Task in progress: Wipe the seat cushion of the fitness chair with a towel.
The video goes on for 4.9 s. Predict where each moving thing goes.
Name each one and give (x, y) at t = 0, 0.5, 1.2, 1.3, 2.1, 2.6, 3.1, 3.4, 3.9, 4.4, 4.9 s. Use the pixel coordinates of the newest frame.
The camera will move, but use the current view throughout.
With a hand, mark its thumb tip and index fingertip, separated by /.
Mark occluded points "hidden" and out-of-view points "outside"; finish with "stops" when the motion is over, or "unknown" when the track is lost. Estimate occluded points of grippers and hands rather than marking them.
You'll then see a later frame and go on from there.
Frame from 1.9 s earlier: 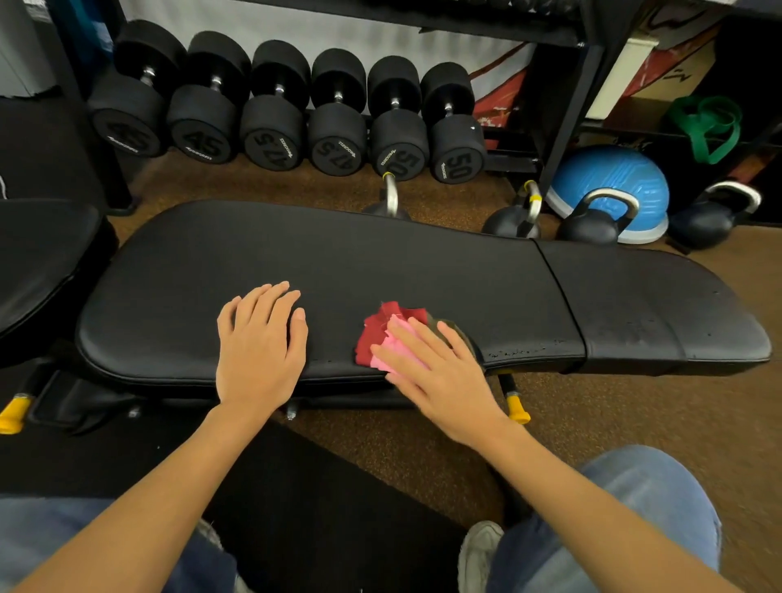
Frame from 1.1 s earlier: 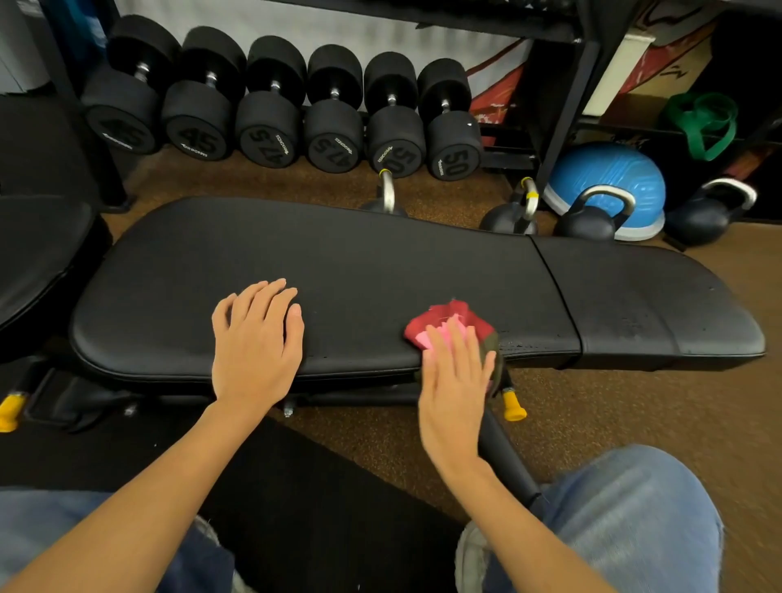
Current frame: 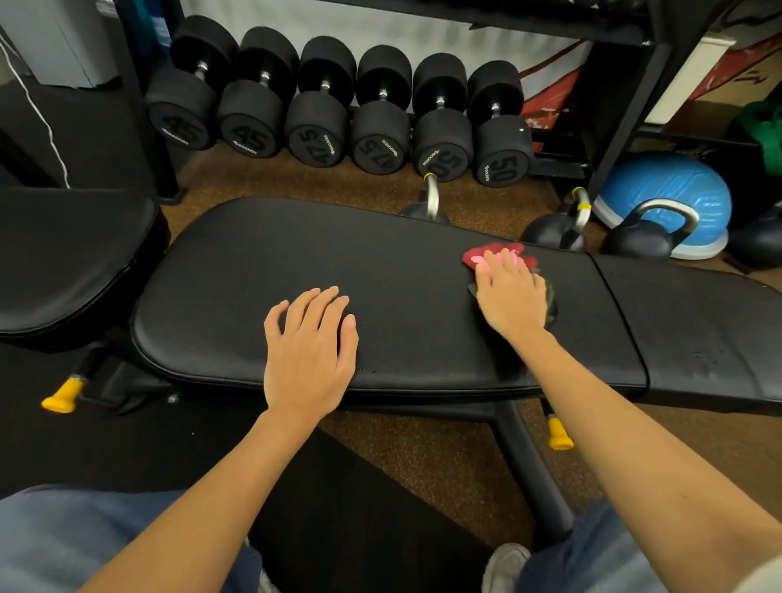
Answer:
red, pink and dark patterned towel: (506, 271) (410, 341) (510, 281) (474, 275) (299, 348) (449, 324) (341, 320) (239, 313) (182, 360) (356, 373) (495, 348)
left hand: (344, 317)/(339, 301) (342, 313)/(338, 289) (232, 289)/(219, 268) (228, 289)/(214, 269) (218, 290)/(210, 272) (217, 289)/(213, 274) (68, 299)/(65, 268) (11, 303)/(14, 269) (40, 298)/(53, 270) (177, 301)/(186, 279) (258, 305)/(248, 285)
right hand: (487, 264)/(486, 260) (395, 358)/(380, 342) (486, 272)/(491, 258) (451, 269)/(457, 257) (277, 374)/(264, 350) (433, 324)/(424, 313) (311, 327)/(330, 308) (205, 326)/(223, 294) (170, 404)/(148, 380) (357, 414)/(323, 384) (476, 354)/(473, 330)

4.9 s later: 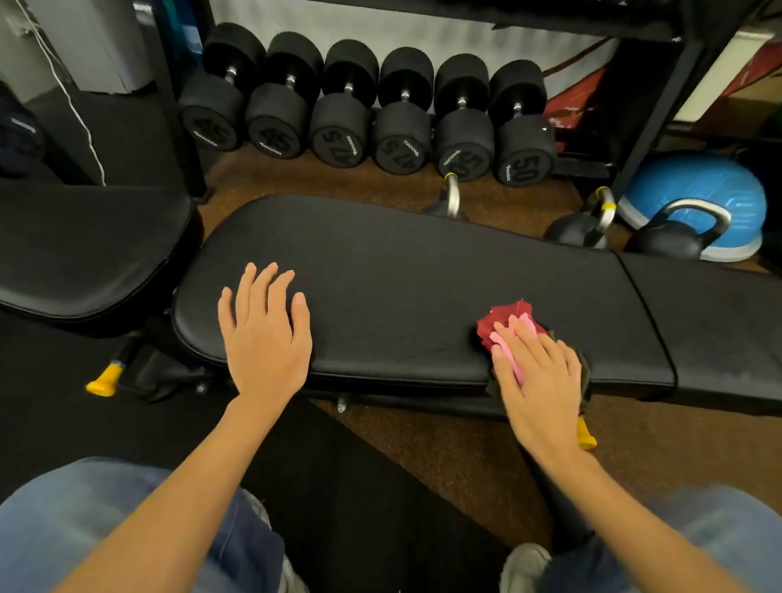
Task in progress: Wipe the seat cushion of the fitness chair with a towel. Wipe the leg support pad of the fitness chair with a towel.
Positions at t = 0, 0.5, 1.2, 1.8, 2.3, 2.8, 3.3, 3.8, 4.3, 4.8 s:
red, pink and dark patterned towel: (522, 342) (479, 349) (685, 352) (779, 360) (691, 351) (775, 360) (738, 315) (683, 271) (645, 274) (766, 319)
left hand: (294, 294)/(284, 276) (309, 299)/(302, 277) (536, 317)/(535, 294) (572, 310)/(561, 292) (563, 309)/(548, 296) (566, 311)/(549, 300) (567, 312)/(546, 299) (567, 314)/(545, 297) (566, 311)/(544, 293) (593, 312)/(575, 293)
right hand: (503, 348)/(499, 325) (462, 361)/(457, 337) (678, 347)/(659, 344) (771, 342)/(756, 342) (667, 345)/(661, 332) (758, 339)/(733, 362) (720, 297)/(714, 289) (661, 249)/(651, 264) (626, 268)/(609, 260) (774, 290)/(742, 296)

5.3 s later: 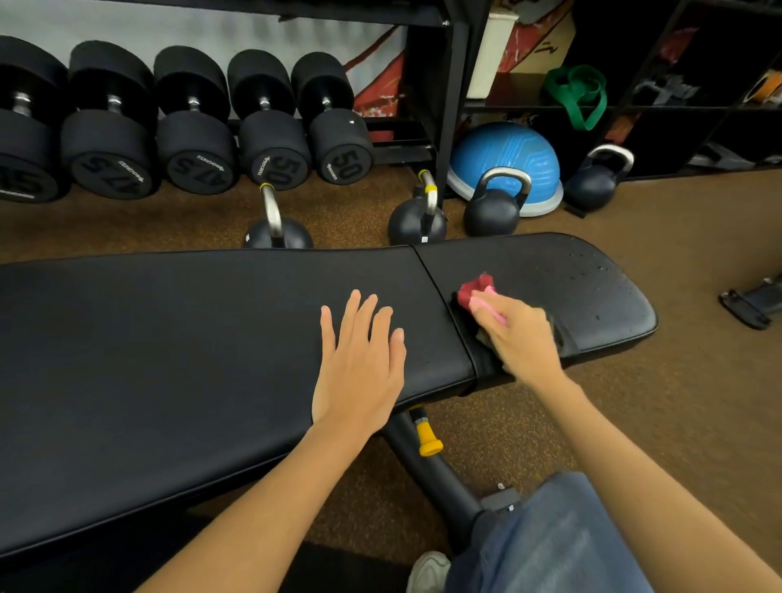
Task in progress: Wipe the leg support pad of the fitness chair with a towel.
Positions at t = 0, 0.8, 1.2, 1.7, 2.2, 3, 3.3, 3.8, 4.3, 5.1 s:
red, pink and dark patterned towel: (495, 308) (539, 295) (476, 334) (566, 318) (635, 293) (548, 263) (610, 280) (538, 239) (594, 260) (604, 284)
left hand: (393, 335)/(382, 315) (400, 334)/(385, 320) (396, 334)/(383, 321) (408, 322)/(392, 299) (439, 318)/(417, 301) (438, 323)/(421, 301) (438, 267)/(427, 243) (446, 259)/(416, 237) stops
right hand: (478, 302)/(476, 292) (513, 282)/(506, 287) (461, 350)/(451, 315) (550, 303)/(544, 297) (627, 275)/(628, 288) (529, 256)/(519, 250) (592, 268)/(592, 259) (517, 226)/(507, 234) (576, 247)/(573, 241) (588, 273)/(580, 263)

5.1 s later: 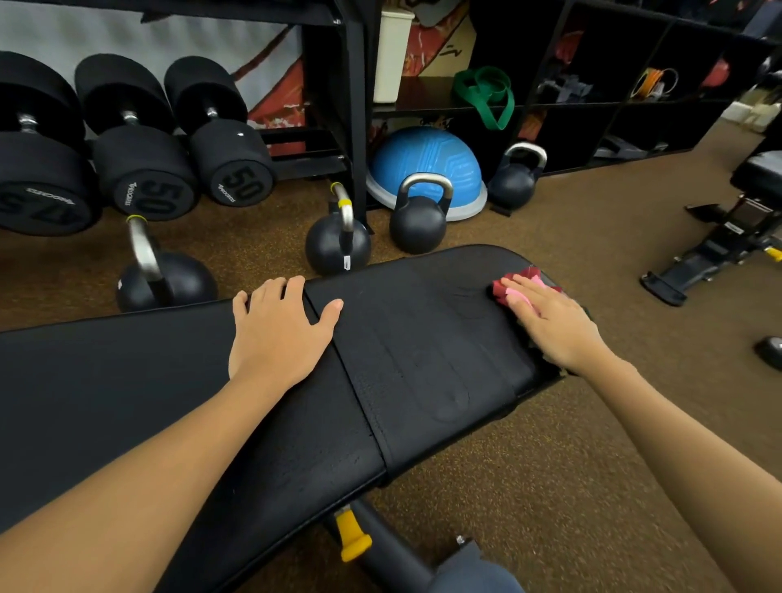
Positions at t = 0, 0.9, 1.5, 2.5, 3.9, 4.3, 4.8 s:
red, pink and dark patterned towel: (530, 302) (526, 301) (521, 327) (505, 306) (533, 265) (437, 264) (516, 267)
right hand: (512, 293)/(503, 278) (505, 289)/(500, 276) (502, 327)/(492, 303) (490, 308)/(476, 289) (508, 244)/(514, 247) (412, 246)/(410, 270) (497, 245)/(497, 243)

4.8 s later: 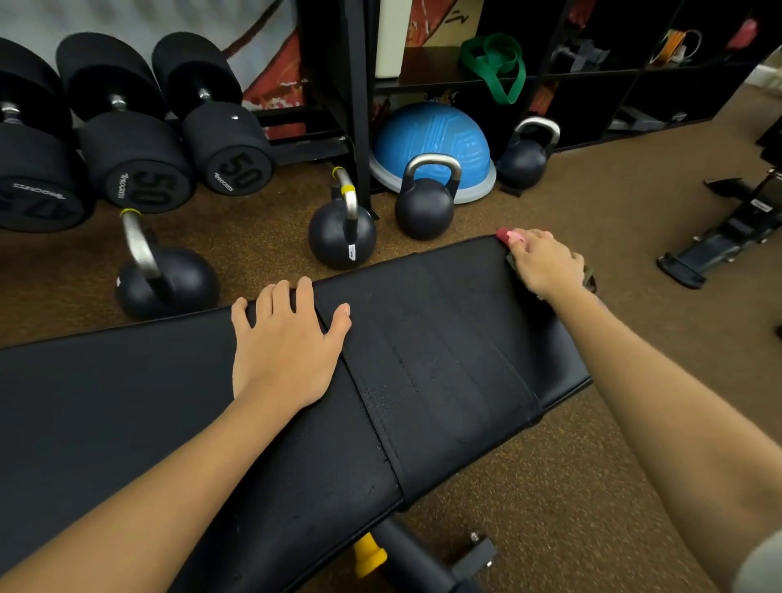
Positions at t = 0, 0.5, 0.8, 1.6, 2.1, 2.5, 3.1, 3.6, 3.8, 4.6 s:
red, pink and dark patterned towel: (535, 256) (506, 318) (587, 284) (508, 287) (586, 306) (545, 337) (492, 297) (558, 321) (559, 289) (516, 296)
right hand: (514, 233)/(513, 230) (494, 325)/(475, 314) (568, 258)/(555, 262) (494, 291)/(477, 267) (575, 292)/(576, 278) (537, 350)/(517, 321) (472, 307)/(466, 277) (550, 335)/(534, 305) (542, 290)/(532, 276) (499, 259)/(520, 270)

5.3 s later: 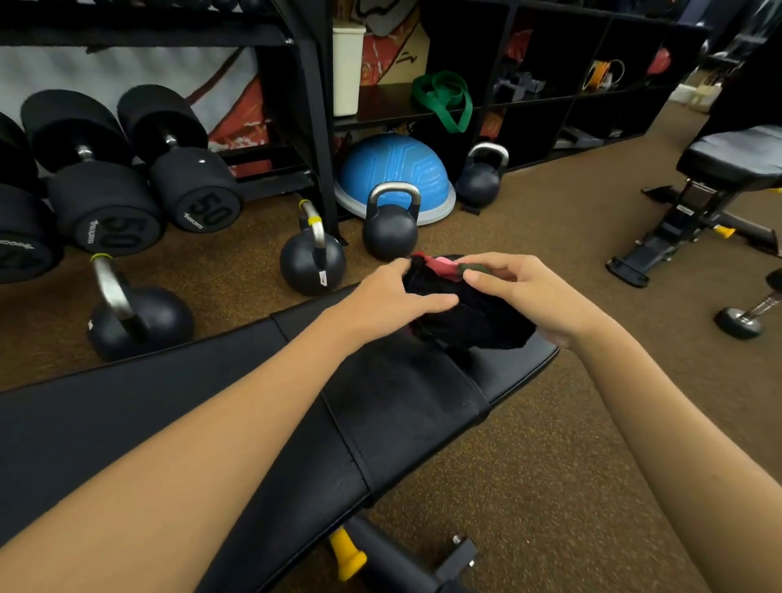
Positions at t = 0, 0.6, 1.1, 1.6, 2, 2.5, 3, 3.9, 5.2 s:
red, pink and dark patterned towel: (464, 306) (472, 320) (470, 319) (495, 279) (420, 287) (519, 287) (435, 325) (420, 305) (529, 314)
left hand: (456, 295)/(432, 273) (448, 299)/(469, 283) (440, 302)/(449, 280) (276, 297)/(255, 279) (279, 305)/(259, 303) (284, 307)/(261, 306) (284, 311)/(262, 309) (282, 310)/(268, 313) (286, 303)/(268, 314)
right hand: (466, 276)/(449, 265) (498, 319)/(479, 295) (479, 337)/(472, 300) (495, 287)/(503, 273) (418, 299)/(420, 280) (522, 291)/(519, 274) (442, 340)/(430, 314) (429, 312)/(424, 292) (522, 309)/(517, 289)

